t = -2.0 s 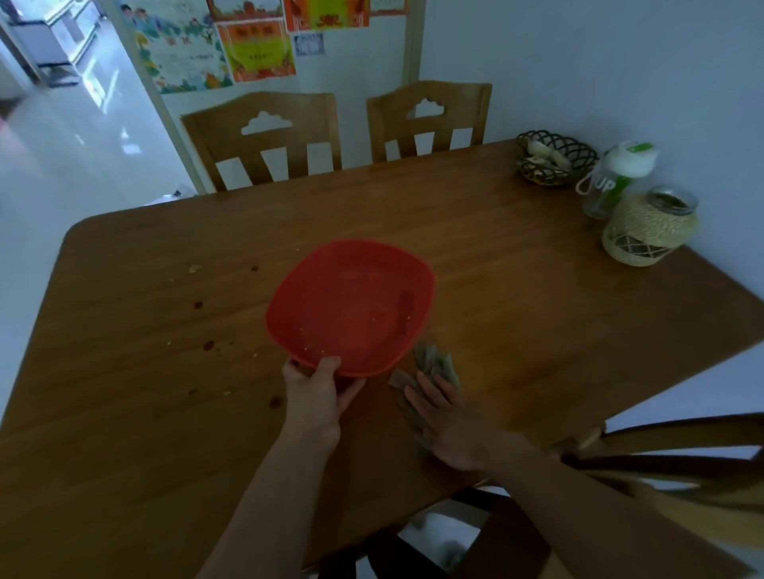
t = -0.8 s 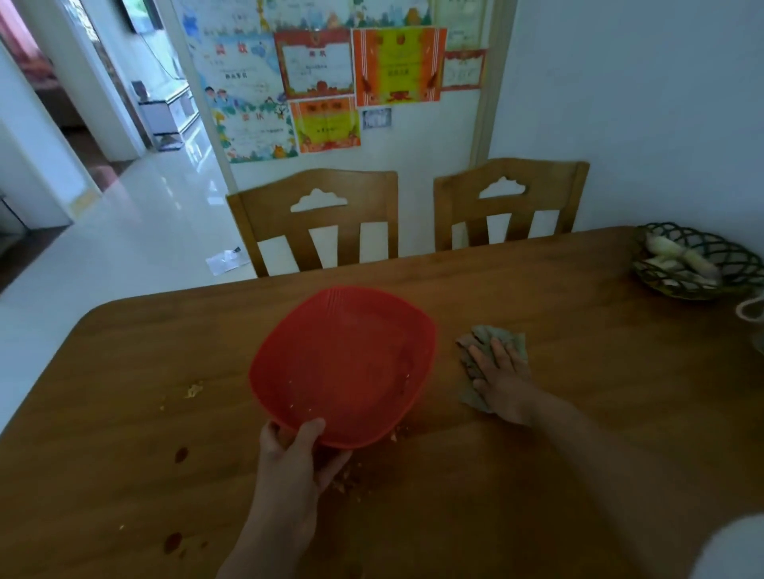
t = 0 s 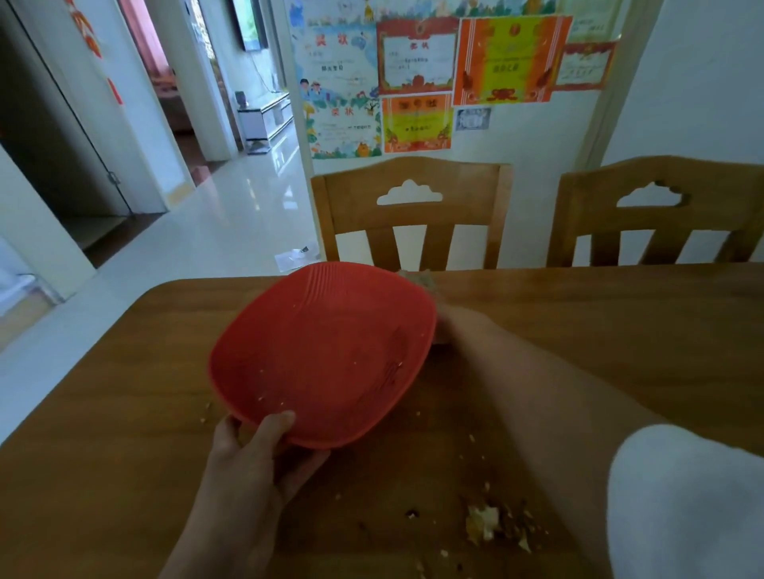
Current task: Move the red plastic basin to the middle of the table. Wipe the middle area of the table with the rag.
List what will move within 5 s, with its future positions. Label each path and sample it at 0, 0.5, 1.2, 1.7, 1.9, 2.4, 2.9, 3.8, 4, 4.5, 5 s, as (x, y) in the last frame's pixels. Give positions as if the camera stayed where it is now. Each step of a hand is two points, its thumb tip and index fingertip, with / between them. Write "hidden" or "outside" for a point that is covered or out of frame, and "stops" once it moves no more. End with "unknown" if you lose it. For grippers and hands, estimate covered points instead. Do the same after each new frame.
red plastic basin: (323, 355) (325, 349) (296, 416) (251, 518) outside outside outside outside outside outside outside
gray-green rag: (427, 290) (574, 297) (637, 480) outside outside outside outside outside outside outside outside
left hand: (289, 405)/(274, 384) (293, 401)/(280, 382) (250, 506)/(232, 466) outside/(163, 564) outside outside outside outside outside outside outside
right hand: (401, 328)/(402, 310) (561, 302)/(553, 282) (629, 514)/(607, 453) outside outside outside outside outside outside outside outside

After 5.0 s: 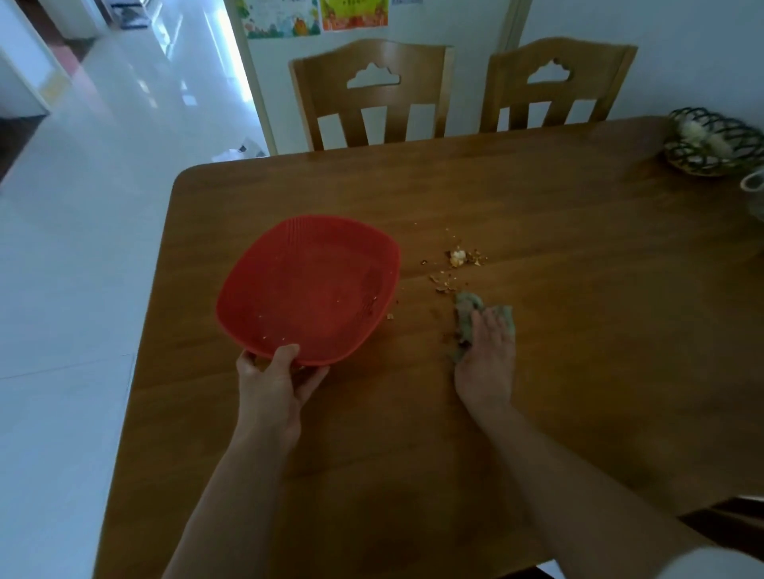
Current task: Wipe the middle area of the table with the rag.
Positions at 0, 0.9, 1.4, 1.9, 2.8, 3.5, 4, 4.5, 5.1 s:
red plastic basin: (309, 290) (253, 292) (303, 311) (272, 294) (63, 352) (44, 377) (17, 419) (61, 419) (45, 429)
gray-green rag: (480, 321) (450, 320) (454, 364) (474, 345) (273, 334) (387, 369) (300, 366) (214, 366) (39, 398)
left hand: (300, 341)/(269, 329) (249, 353)/(218, 339) (294, 365)/(260, 352) (266, 352)/(235, 339) (53, 417)/(32, 401) (53, 443)/(13, 438) (42, 486)/outside (74, 488)/(13, 488) (60, 495)/(5, 492)
right hand: (473, 345)/(484, 306) (469, 330)/(461, 287) (441, 404)/(446, 357) (485, 363)/(497, 315) (295, 356)/(272, 323) (390, 398)/(399, 355) (301, 399)/(307, 353) (220, 398)/(221, 351) (50, 415)/(36, 378)

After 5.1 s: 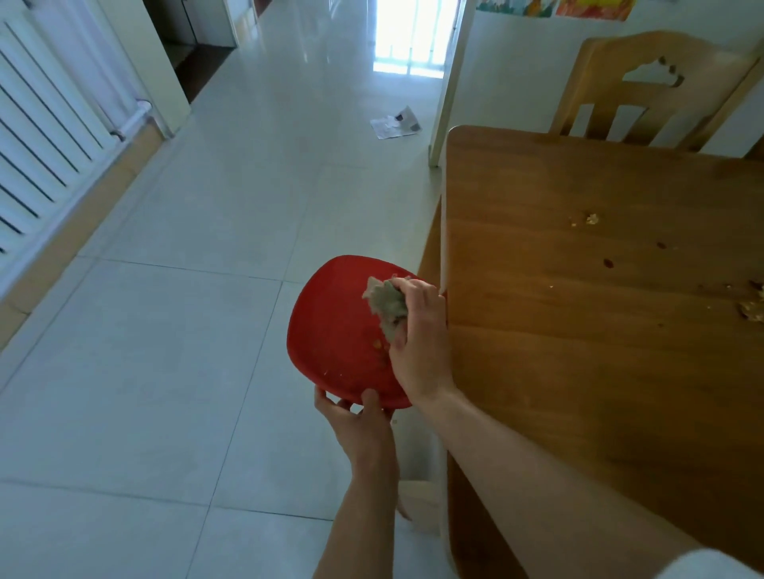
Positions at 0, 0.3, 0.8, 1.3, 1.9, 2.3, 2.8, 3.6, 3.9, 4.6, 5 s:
red plastic basin: (359, 332) (350, 327) (361, 282) (535, 272) (643, 240) (624, 225) (573, 222) (528, 220) (486, 208) (490, 216) (427, 231)
gray-green rag: (387, 304) (399, 316) (525, 343) (711, 403) outside outside (653, 270) (685, 280) (613, 247) (713, 289) (646, 294)
left hand: (370, 395)/(320, 375) (354, 389)/(305, 367) (369, 355)/(312, 329) (531, 338)/(471, 301) (639, 293)/(574, 265) (620, 274)/(562, 251) (571, 273)/(516, 252) (528, 266)/(477, 249) (489, 256)/(443, 242) (490, 269)/(445, 250) (431, 287)/(389, 268)
right hand: (389, 323)/(391, 286) (408, 325)/(399, 291) (530, 371)/(523, 327) (697, 432)/(721, 390) outside outside (667, 276)/(655, 234) (693, 299)/(710, 261) (627, 262)/(611, 225) (742, 295)/(763, 255) (658, 312)/(665, 277)

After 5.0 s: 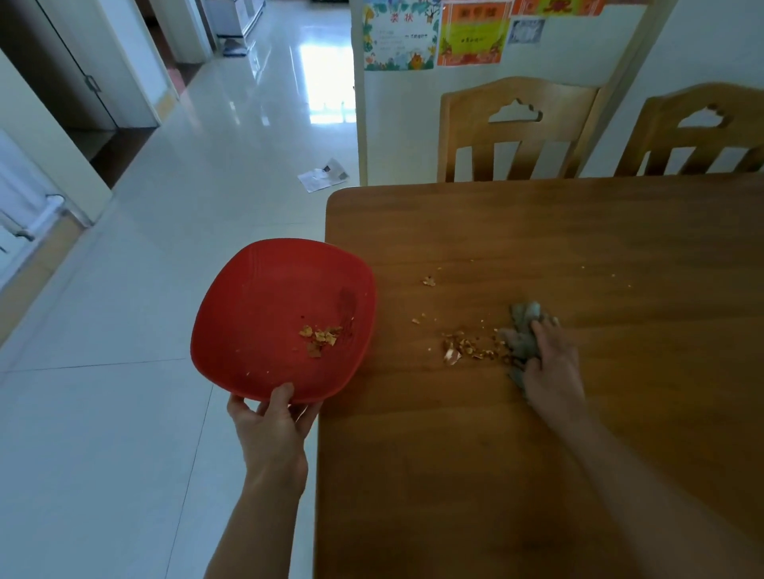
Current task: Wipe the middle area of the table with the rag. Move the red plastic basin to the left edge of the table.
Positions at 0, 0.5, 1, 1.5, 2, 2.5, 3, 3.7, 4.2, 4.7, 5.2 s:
red plastic basin: (284, 320) (219, 349) (260, 364) (256, 369) (223, 370) (242, 343) (341, 320) (477, 280) (465, 258) (389, 256) (298, 267)
gray-green rag: (523, 339) (453, 325) (407, 320) (270, 348) (231, 340) (324, 307) (512, 365) (647, 348) (634, 275) (487, 266) (531, 268)
left hand: (292, 382)/(249, 366) (244, 403)/(199, 401) (276, 420)/(230, 414) (272, 420)/(228, 416) (234, 427)/(184, 418) (248, 406)/(198, 392) (344, 383)/(293, 364) (480, 333)/(428, 316) (470, 303)/(422, 288) (397, 304)/(354, 292) (313, 316)/(274, 310)
right hand: (535, 357)/(537, 318) (460, 345)/(463, 306) (417, 344)/(417, 305) (284, 346)/(274, 313) (244, 356)/(234, 301) (336, 305)/(332, 285) (544, 359)/(541, 327) (658, 363)/(657, 328) (646, 277)/(645, 258) (499, 273)/(491, 248) (538, 278)/(550, 253)

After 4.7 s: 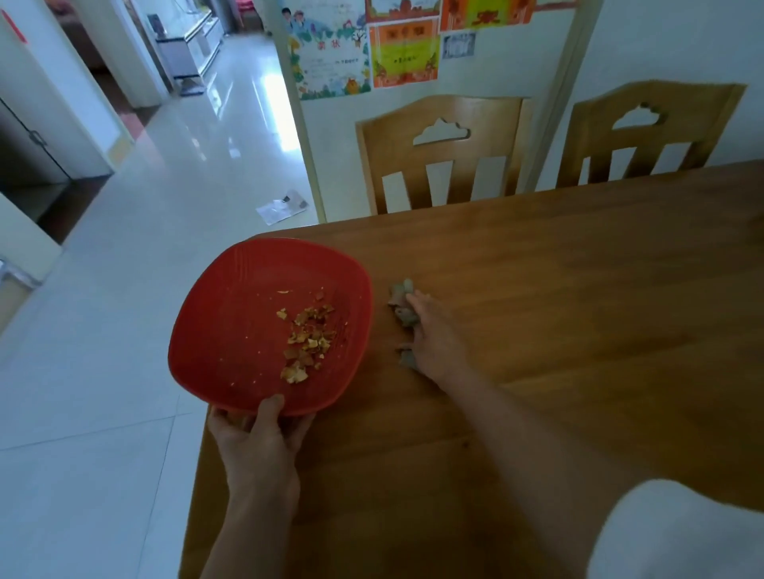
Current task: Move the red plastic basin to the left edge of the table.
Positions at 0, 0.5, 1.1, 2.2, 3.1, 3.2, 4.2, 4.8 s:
red plastic basin: (271, 326) (170, 349) (127, 396) (128, 428) (93, 400) (90, 397) (169, 304) (201, 283)
gray-green rag: (406, 314) (455, 311) (359, 320) (107, 395) (190, 358) (238, 352) (262, 247) (438, 233)
left hand: (278, 387)/(233, 374) (183, 411)/(143, 404) (152, 448)/(108, 451) (135, 495)/(87, 482) (94, 473)/(54, 458) (95, 467)/(51, 456) (176, 346)/(140, 342) (207, 322)/(171, 318)
right hand: (419, 322)/(409, 292) (463, 323)/(475, 291) (371, 325)/(367, 295) (97, 410)/(111, 363) (206, 329)/(186, 307) (259, 324)/(235, 305) (249, 276)/(235, 250) (424, 246)/(440, 220)

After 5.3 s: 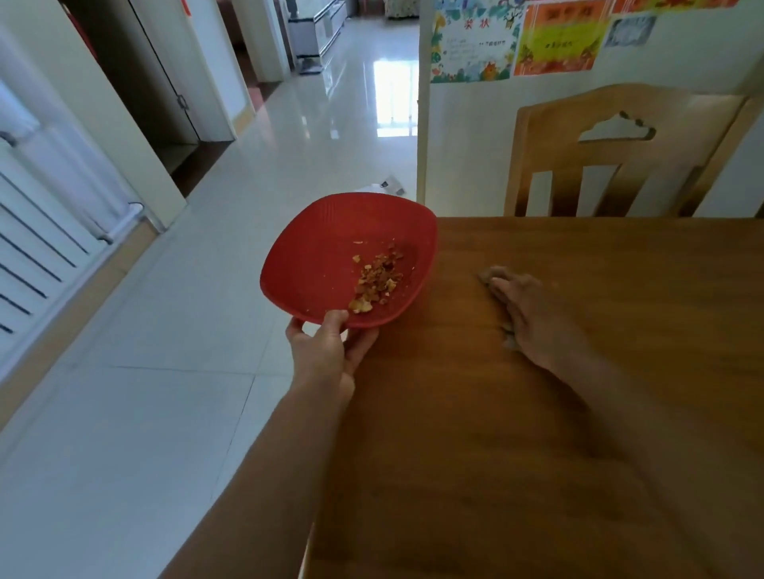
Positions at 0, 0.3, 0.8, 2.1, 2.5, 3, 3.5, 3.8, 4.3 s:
red plastic basin: (350, 259) (354, 268) (366, 288) (352, 508) (399, 517) (621, 549) outside outside (702, 431)
gray-green rag: (503, 298) (607, 331) (491, 539) outside outside outside outside outside outside
left hand: (351, 310)/(318, 300) (354, 326)/(326, 312) (357, 366)/(329, 342) outside/(289, 567) outside outside outside outside (731, 547)/(618, 482)
right hand: (500, 323)/(489, 276) (602, 342)/(603, 307) (521, 543)/(468, 521) outside/(550, 548) outside outside outside outside outside/(759, 503)

